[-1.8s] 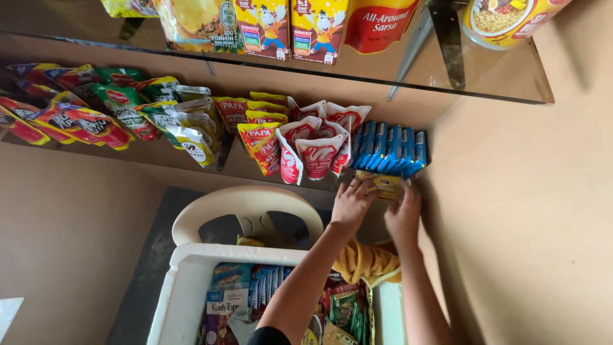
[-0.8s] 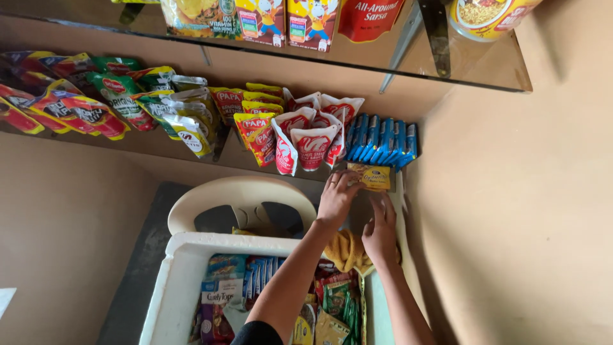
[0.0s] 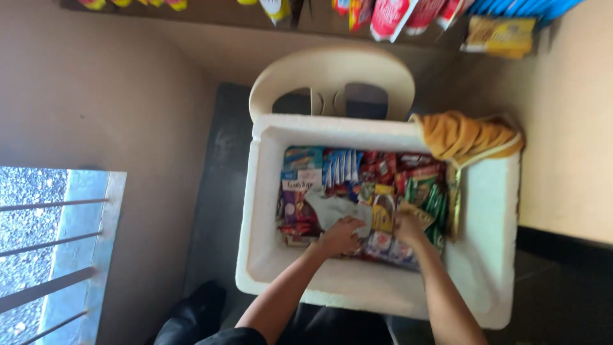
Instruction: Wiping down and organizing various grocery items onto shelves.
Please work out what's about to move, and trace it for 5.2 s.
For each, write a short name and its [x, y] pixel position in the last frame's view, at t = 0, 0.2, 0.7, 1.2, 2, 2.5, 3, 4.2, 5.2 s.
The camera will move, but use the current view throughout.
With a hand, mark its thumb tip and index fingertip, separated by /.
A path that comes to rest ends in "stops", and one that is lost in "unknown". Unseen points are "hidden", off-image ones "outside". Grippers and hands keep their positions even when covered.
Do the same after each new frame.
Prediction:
pale blue wiping cloth: [337, 210] [338, 213] [346, 211] [341, 212] [365, 225] [329, 281] [331, 274] [339, 230] [323, 240]
yellow oyster sauce sachet with dark picture: [383, 208] [383, 208] [388, 207] [327, 244] [301, 240] [296, 265] [296, 256] [279, 231] [265, 216]
left hand: [357, 238]/[364, 226] [357, 242]/[363, 230] [353, 241]/[358, 231] [324, 189]/[360, 196] [259, 180]/[309, 163] [277, 182]/[326, 161] [315, 215]/[326, 201] [300, 210]/[306, 186] [278, 187]/[283, 166]
right hand: [388, 228]/[387, 222] [391, 220]/[396, 214] [376, 230]/[405, 210] [366, 244]/[354, 229] [374, 213]/[383, 206] [353, 228]/[354, 210] [383, 222]/[377, 200] [382, 191]/[371, 184] [351, 208]/[357, 197]

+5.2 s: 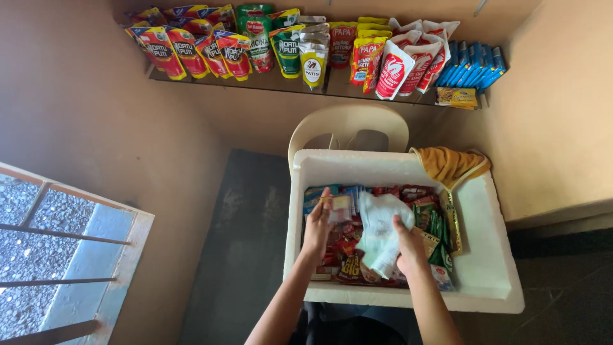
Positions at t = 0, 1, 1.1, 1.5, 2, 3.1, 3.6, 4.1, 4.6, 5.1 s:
pale blue wiping cloth: [382, 230] [373, 240] [373, 235] [352, 256] [368, 233] [361, 221] [413, 243] [427, 227] stops
yellow oyster sauce sachet with dark picture: [338, 208] [350, 227] [352, 230] [356, 237] [324, 210] hidden [392, 194] [456, 139] [459, 112] [471, 105]
left hand: [328, 202]/[326, 189] [363, 222]/[366, 203] [365, 227]/[358, 202] [350, 234]/[327, 196] [324, 210]/[323, 195] [356, 206]/[361, 199] [392, 186]/[374, 163] [446, 145]/[432, 128] [453, 123]/[452, 117] [449, 125]/[443, 119]
right hand: [391, 215]/[388, 214] [401, 218]/[379, 214] [394, 221]/[373, 215] [356, 237]/[356, 228] [377, 221]/[372, 221] [366, 245]/[368, 224] [431, 225]/[430, 214] [479, 134]/[484, 125] [482, 109]/[481, 100] [491, 121]/[494, 104]

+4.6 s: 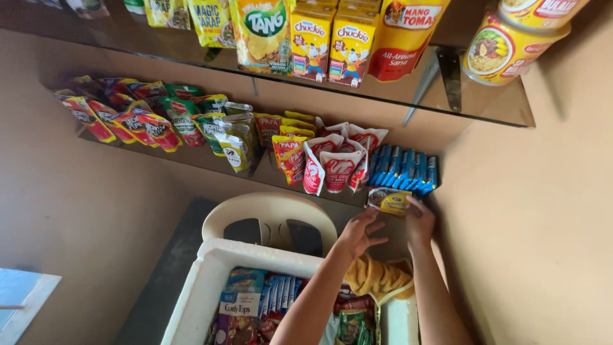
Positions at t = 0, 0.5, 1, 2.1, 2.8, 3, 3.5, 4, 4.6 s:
pale blue wiping cloth: [329, 331] [329, 331] outside outside outside outside outside outside outside
yellow oyster sauce sachet: hidden hidden hidden [310, 336] outside outside hidden hidden hidden
left hand: [374, 216]/[378, 207] [372, 215]/[371, 206] [332, 329]/[340, 327] outside/[301, 340] [251, 342]/[260, 331] outside/[250, 333] outside/[220, 316] outside/[222, 329] outside/[231, 332]
right hand: [408, 203]/[408, 194] [406, 224]/[410, 206] [349, 332]/[339, 318] outside outside outside outside outside/[234, 344] outside/[244, 344]

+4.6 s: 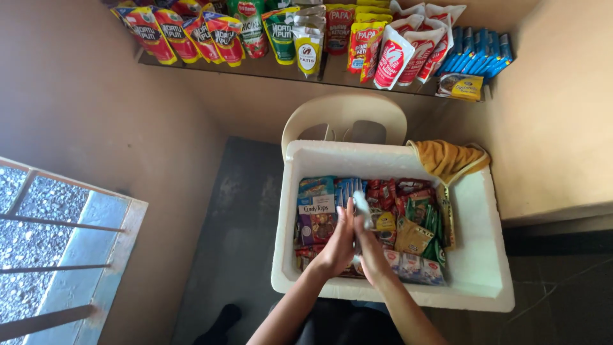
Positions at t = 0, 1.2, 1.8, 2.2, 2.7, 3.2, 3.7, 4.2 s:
pale blue wiping cloth: [362, 216] [371, 209] [370, 211] [374, 228] [372, 225] [349, 222] [346, 222] [337, 226]
yellow oyster sauce sachet: hidden hidden [362, 216] [363, 226] [341, 205] [338, 201] [336, 198] [335, 192]
left hand: [335, 210]/[350, 200] [363, 230]/[359, 211] [346, 215]/[351, 198] [351, 220]/[337, 197] [342, 212]/[336, 190] [336, 203]/[337, 188] [315, 197]/[331, 186] [326, 185]/[332, 172]
right hand: [365, 222]/[355, 214] [381, 212]/[360, 217] [362, 222]/[357, 207] [367, 230]/[366, 211] [387, 213]/[370, 209] [353, 227]/[347, 218] [331, 247]/[331, 215] [371, 198]/[367, 185]

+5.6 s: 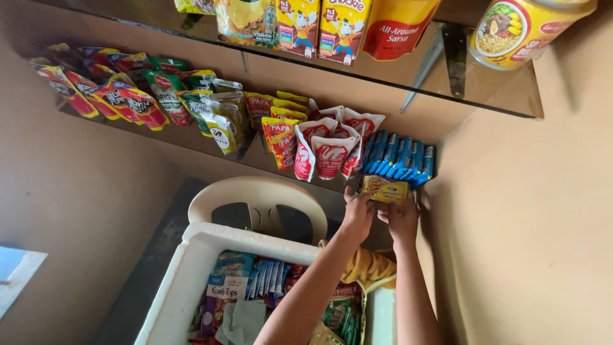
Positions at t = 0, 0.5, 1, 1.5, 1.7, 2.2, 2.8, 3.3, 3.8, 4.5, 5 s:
stack of yellow oyster sauce sachets: hidden [386, 195] [392, 197] [394, 201] [392, 203] [417, 173] [420, 173] [420, 176] [420, 176] [420, 176] [416, 167]
yellow oyster sauce sachet: [385, 191] [386, 191] [392, 193] [394, 198] [392, 200] [418, 171] [420, 172] [420, 175] [420, 175] [420, 175] [416, 166]
row of blue snack packets: [398, 158] [398, 158] [398, 158] [398, 158] [398, 158] [398, 158] [395, 186] [394, 192] [397, 190] [397, 188] [401, 202]
left hand: [368, 196]/[349, 187] [377, 197]/[360, 187] [378, 198]/[375, 186] [379, 208]/[367, 185] [370, 208]/[365, 186] [398, 173]/[383, 149] [398, 181]/[389, 158] [396, 197]/[395, 168] [398, 199]/[398, 166] [392, 193]/[396, 165] [388, 186]/[393, 159]
right hand: [392, 201]/[397, 190] [393, 203]/[408, 189] [393, 201]/[414, 187] [397, 210]/[414, 199] [395, 212]/[411, 199] [428, 178]/[443, 166] [412, 199]/[425, 178] [410, 218]/[414, 194] [409, 208]/[425, 186] [408, 201]/[417, 178] [408, 182]/[413, 160]

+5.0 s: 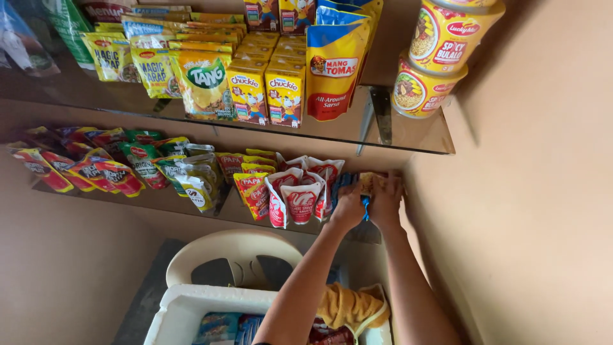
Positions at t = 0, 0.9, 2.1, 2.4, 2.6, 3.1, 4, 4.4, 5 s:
stack of yellow oyster sauce sachets: [376, 182] [372, 186] hidden hidden hidden hidden hidden [341, 213] [341, 213]
yellow oyster sauce sachet: [376, 181] [372, 185] hidden hidden hidden hidden hidden [340, 212] [340, 212]
left hand: [359, 204]/[359, 179] [366, 209]/[367, 182] outside outside outside outside outside outside outside
right hand: [375, 197]/[375, 177] [378, 192]/[377, 176] outside outside outside outside outside outside outside

